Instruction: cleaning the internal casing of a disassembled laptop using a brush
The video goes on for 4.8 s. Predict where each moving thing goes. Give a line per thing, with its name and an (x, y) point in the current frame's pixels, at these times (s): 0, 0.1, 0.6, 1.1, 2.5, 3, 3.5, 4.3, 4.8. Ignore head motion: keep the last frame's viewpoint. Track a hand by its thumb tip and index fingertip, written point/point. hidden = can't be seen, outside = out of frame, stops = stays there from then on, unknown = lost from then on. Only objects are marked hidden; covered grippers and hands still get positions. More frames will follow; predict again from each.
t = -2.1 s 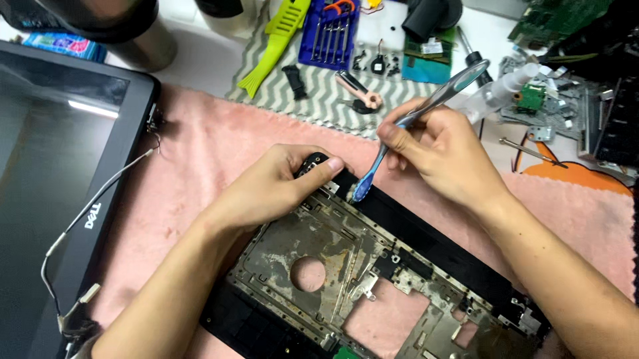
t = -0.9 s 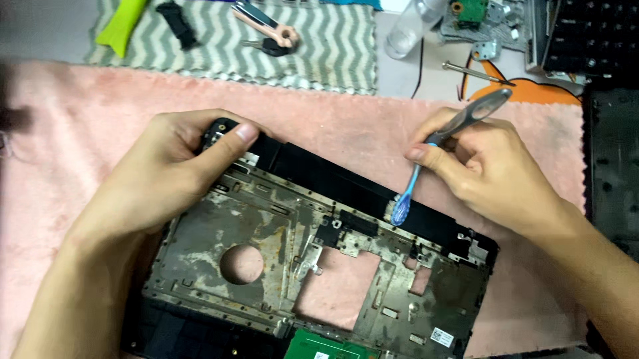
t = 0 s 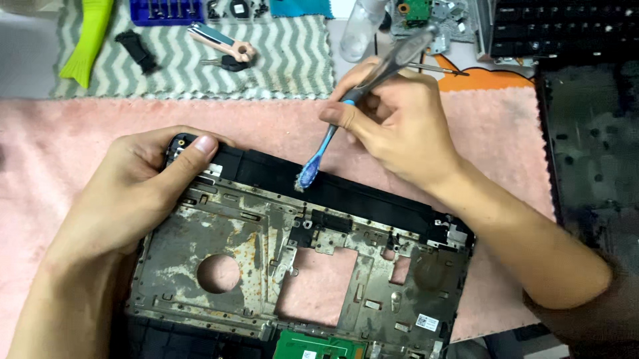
blue and grey toothbrush: (354, 97) (380, 106) (417, 173) (450, 234) (329, 195) (330, 156) (323, 155) (380, 150) (420, 159)
laptop palmrest casing with metal plate: (298, 267) (295, 267) (289, 260) (278, 249) (267, 230) stops
left hand: (216, 142)/(234, 159) (215, 141)/(232, 159) (154, 138)/(172, 154) (143, 135)/(157, 135) (97, 186)/(116, 170) outside/(4, 226) (36, 208)/(55, 202) unknown
right hand: (327, 111)/(337, 111) (355, 123)/(363, 124) unknown

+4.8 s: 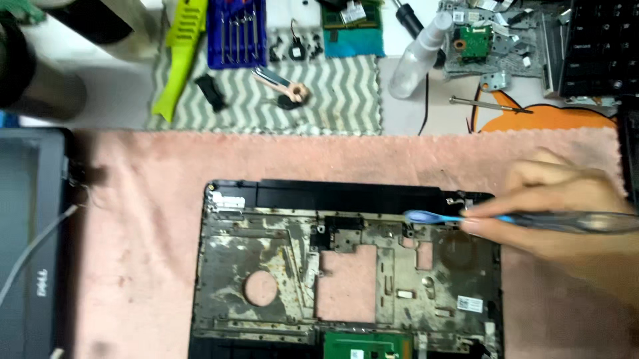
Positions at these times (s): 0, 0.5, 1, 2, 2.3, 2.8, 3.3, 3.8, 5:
blue and grey toothbrush: (521, 219) (474, 228) (472, 186) (495, 207) (483, 202) (432, 193) (407, 229) (418, 231) outside
right hand: (464, 225)/(456, 212) (432, 234)/(424, 220) (428, 222)/(415, 212) (442, 226)/(435, 210) (437, 238)/(427, 224) (403, 244)/(410, 236) (390, 277)/(401, 270) (394, 284)/(408, 278) outside

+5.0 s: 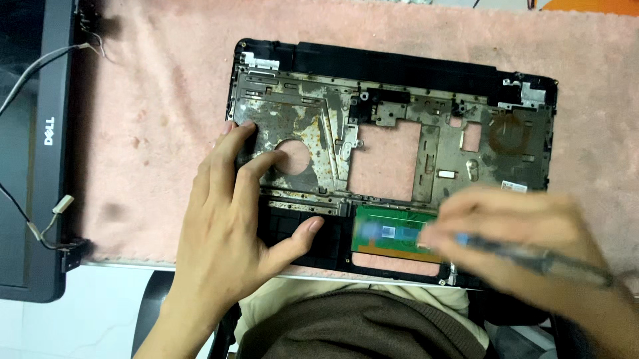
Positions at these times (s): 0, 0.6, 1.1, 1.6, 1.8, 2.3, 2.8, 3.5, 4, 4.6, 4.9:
blue and grey toothbrush: (477, 242) (492, 257) (518, 251) (524, 246) (526, 249) (513, 240) (471, 256) (561, 288) (448, 264) (531, 261) (461, 233)
right hand: (423, 248)/(427, 241) (443, 257)/(443, 247) (461, 251)/(462, 241) (470, 258)/(458, 248) (471, 257)/(465, 248) (459, 243)/(454, 239) (427, 252)/(421, 244) (512, 282)/(497, 271) (401, 255)/(402, 250) (474, 257)/(470, 258) (410, 231)/(413, 228)

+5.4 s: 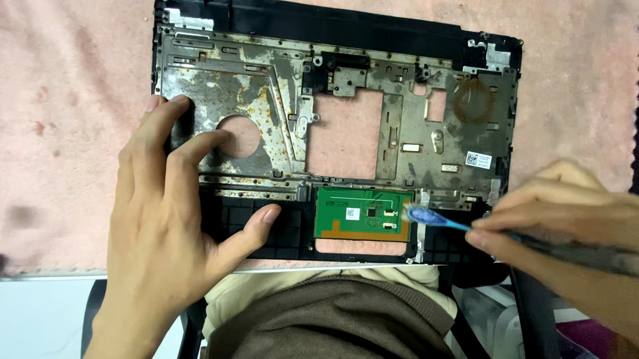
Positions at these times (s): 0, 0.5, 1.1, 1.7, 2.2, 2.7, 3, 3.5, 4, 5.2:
blue and grey toothbrush: (524, 239) (537, 256) (514, 290) (419, 307) (447, 327) (432, 328) (516, 346) (484, 336) (480, 342) (493, 328)
left hand: (274, 209)/(217, 135) (276, 207)/(221, 141) (258, 204)/(242, 169) (297, 265)/(291, 192) (293, 270)/(289, 182) (302, 266)/(294, 178) (304, 268)/(294, 177) (390, 284)/(392, 253) (421, 266)/(421, 205) (423, 266)/(406, 210)
right hand: (474, 240)/(471, 239) (479, 259)/(473, 253) (475, 305)/(468, 271) (373, 291)/(375, 283) (401, 303)/(396, 296) (390, 302)/(397, 300) (467, 312)/(468, 307) (458, 318)/(460, 283) (452, 294)/(456, 298) (462, 279)/(463, 279)

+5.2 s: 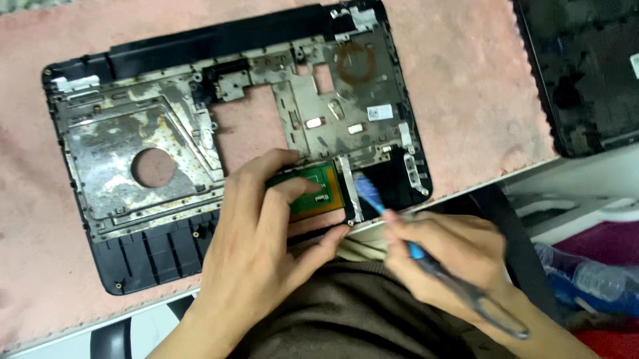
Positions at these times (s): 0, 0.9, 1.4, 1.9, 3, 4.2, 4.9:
blue and grey toothbrush: (427, 261) (453, 269) (433, 277) (441, 276) (461, 281) (451, 262) (489, 288)
left hand: (344, 229)/(308, 184) (347, 229)/(309, 185) (343, 227)/(307, 185) (344, 230)/(307, 183) (346, 237)/(315, 173) (345, 235)/(310, 169) (342, 234)/(303, 168)
right hand: (393, 228)/(390, 228) (406, 231)/(414, 239) (397, 241)/(401, 245) (406, 237)/(412, 250) (428, 237)/(435, 247) (427, 218)/(429, 226) (455, 259)/(453, 249)

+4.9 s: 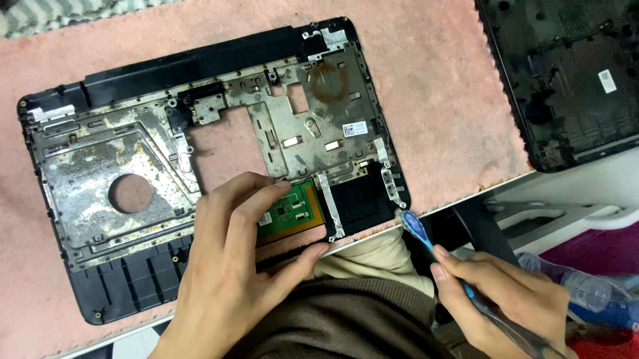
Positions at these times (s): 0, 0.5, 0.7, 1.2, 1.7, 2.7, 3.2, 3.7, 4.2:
blue and grey toothbrush: (471, 294) (455, 273) (456, 277) (471, 211) (456, 135) (439, 96) (450, 89) (419, 93) (423, 68)
left hand: (322, 247)/(279, 184) (320, 250)/(280, 182) (320, 248)/(280, 180) (327, 235)/(288, 178) (329, 224)/(298, 189) (334, 233)/(303, 203) (334, 231)/(300, 202) (330, 233)/(302, 198) (325, 230)/(302, 205)
right hand: (438, 266)/(435, 257) (422, 246)/(425, 242) (426, 246)/(425, 234) (432, 197)/(426, 184) (407, 150)/(403, 160) (391, 127)/(393, 122) (407, 118)/(411, 112) (384, 121)/(391, 115) (375, 103)/(383, 96)

